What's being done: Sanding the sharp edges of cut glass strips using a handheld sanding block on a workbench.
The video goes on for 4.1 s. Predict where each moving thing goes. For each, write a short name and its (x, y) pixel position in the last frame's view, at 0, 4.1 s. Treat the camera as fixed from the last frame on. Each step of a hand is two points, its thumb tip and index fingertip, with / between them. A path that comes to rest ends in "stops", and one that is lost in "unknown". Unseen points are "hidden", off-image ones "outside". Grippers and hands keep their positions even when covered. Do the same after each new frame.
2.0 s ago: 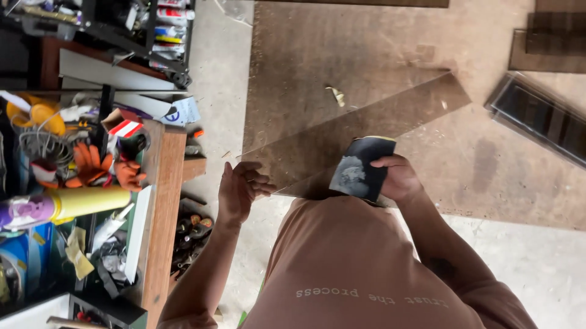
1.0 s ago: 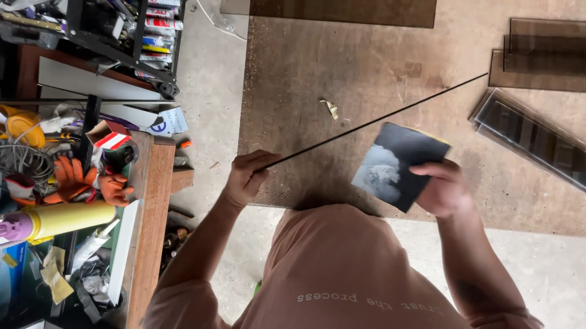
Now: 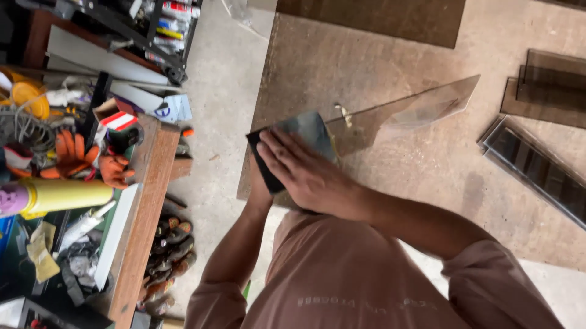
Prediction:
long tinted glass strip: (366, 128) (433, 123)
dark worn sanding block: (291, 149) (479, 117)
left hand: (277, 163)/(284, 157) (352, 152)/(353, 149)
right hand: (284, 160)/(266, 139) (463, 137)/(456, 111)

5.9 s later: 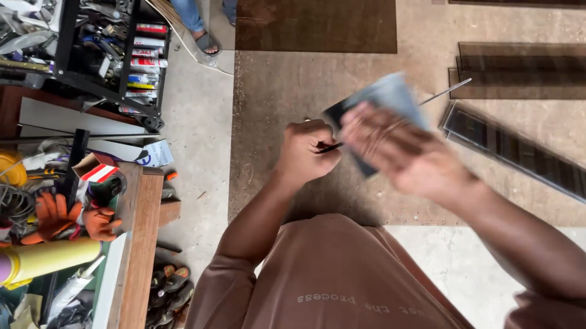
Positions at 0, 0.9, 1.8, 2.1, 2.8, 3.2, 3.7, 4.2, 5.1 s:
long tinted glass strip: (394, 117) (394, 105) (356, 120) (339, 134) (373, 114) (421, 95) (425, 87) (428, 40) (417, 96)
dark worn sanding block: (377, 121) (415, 113) (440, 90) (444, 131) (382, 138) (398, 138) (388, 137) (538, 109) outside
left hand: (331, 146)/(322, 153) (318, 140)/(309, 147) (284, 172)/(279, 170) (258, 195)/(244, 196) (262, 177)/(263, 183) (252, 154)/(261, 148) (445, 34)/(450, 55) outside/(413, 13) (432, 67)/(414, 74)
right hand: (393, 138)/(351, 134) (399, 130)/(386, 103) (432, 103)/(425, 75) (458, 138)/(448, 128) (397, 138)/(386, 124) (415, 138)/(409, 122) (403, 138)/(395, 125) (552, 123)/(553, 128) (566, 12)/outside

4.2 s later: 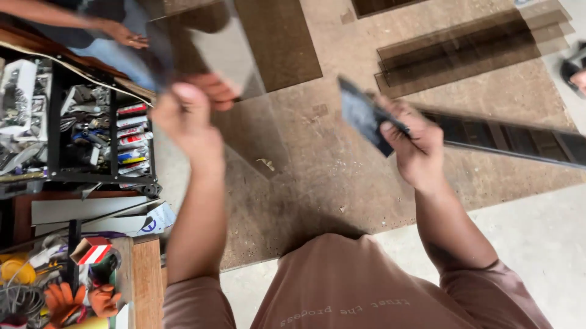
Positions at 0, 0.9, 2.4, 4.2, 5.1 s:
long tinted glass strip: (231, 101) (259, 137) (259, 116) (231, 101) (317, 185)
dark worn sanding block: (368, 116) (226, 56) (291, 41) hidden (372, 174)
left hand: (188, 82)/(218, 82) (257, 114)/(251, 121) (243, 119)/(260, 94) (205, 103)/(220, 93) (225, 207)/(232, 193)
right hand: (383, 124)/(387, 128) (255, 76)/(181, 43) (358, 48)/(258, 14) unknown

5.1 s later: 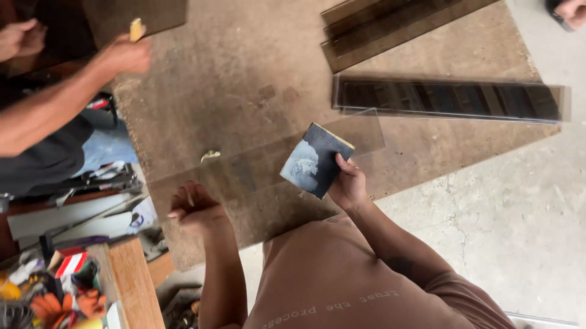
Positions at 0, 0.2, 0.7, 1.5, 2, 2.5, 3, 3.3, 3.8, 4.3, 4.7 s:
long tinted glass strip: (270, 174) (271, 185) (261, 181) (289, 157) (261, 177) (257, 171) (269, 170) (264, 170) (269, 177) (262, 181) (279, 172)
dark worn sanding block: (317, 161) (309, 172) (294, 171) (395, 105) (328, 91) (322, 91) (332, 87) (363, 95) (333, 112) (323, 119) (373, 126)
left hand: (172, 212)/(176, 197) (191, 232)/(194, 218) (224, 162)/(214, 154) (326, 105)/(319, 120) (323, 111)/(315, 121) (312, 103)/(306, 115) (315, 105)/(309, 112) (312, 118)/(306, 129) (319, 126)/(308, 140) (307, 131)/(300, 139) (308, 117)/(300, 134)
right hand: (338, 154)/(332, 144) (324, 164)/(319, 158) (307, 161)/(300, 156) (405, 117)/(400, 120) (340, 128)/(348, 72) (334, 115)/(318, 66) (345, 108)/(329, 66) (381, 122)/(361, 90) (367, 125)/(333, 105) (357, 133)/(323, 109) (380, 135)/(363, 120)

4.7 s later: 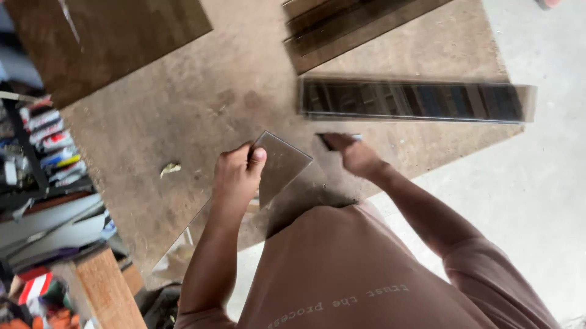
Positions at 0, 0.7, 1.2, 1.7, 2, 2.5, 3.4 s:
long tinted glass strip: (233, 208) (430, 104) (433, 99) (425, 101) (422, 99) (419, 102) (426, 90)
dark worn sanding block: (337, 141) (365, 133) stops
left hand: (262, 147)/(256, 162) (544, 62)/(513, 80) (549, 92)/(530, 102) (551, 85)/(560, 62) (350, 62)/(338, 48) (322, 90)/(302, 82) (368, 123)/(382, 87)
right hand: (345, 150)/(327, 134) (553, 150)/(568, 138) (582, 143)/(585, 138) (557, 77)/(544, 92) (523, 90)/(518, 99) (539, 81)/(526, 95) (481, 125)/(492, 71)

